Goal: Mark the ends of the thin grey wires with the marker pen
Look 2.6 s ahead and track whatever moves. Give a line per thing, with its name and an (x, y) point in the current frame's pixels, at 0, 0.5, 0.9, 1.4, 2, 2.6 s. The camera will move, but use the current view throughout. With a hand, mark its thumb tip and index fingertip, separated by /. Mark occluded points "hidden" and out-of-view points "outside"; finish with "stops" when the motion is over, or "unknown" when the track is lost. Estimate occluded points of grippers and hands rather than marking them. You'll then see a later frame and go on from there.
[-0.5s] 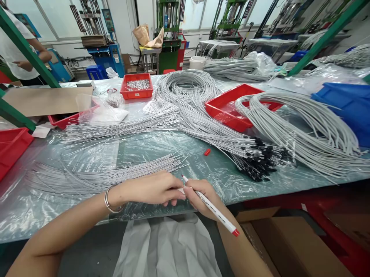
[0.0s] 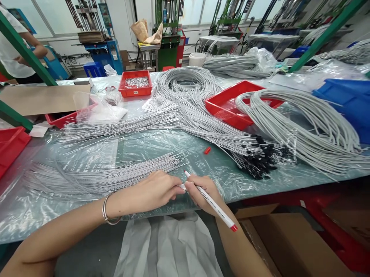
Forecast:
white marker pen with red end: (210, 201) (211, 212) (208, 213) (208, 203) (208, 202) (224, 205)
small bunch of thin grey wires: (183, 187) (184, 178) (188, 182) (182, 188) stops
left hand: (184, 190)/(176, 200) (184, 182)/(175, 196) (189, 184)/(181, 196) (188, 191)/(179, 202) (189, 190)/(179, 200) (182, 190)/(174, 196)
right hand: (185, 182)/(196, 198) (190, 184)/(187, 167) (191, 186)/(189, 171) (185, 185)/(191, 199) (187, 184)/(194, 198) (206, 184)/(202, 185)

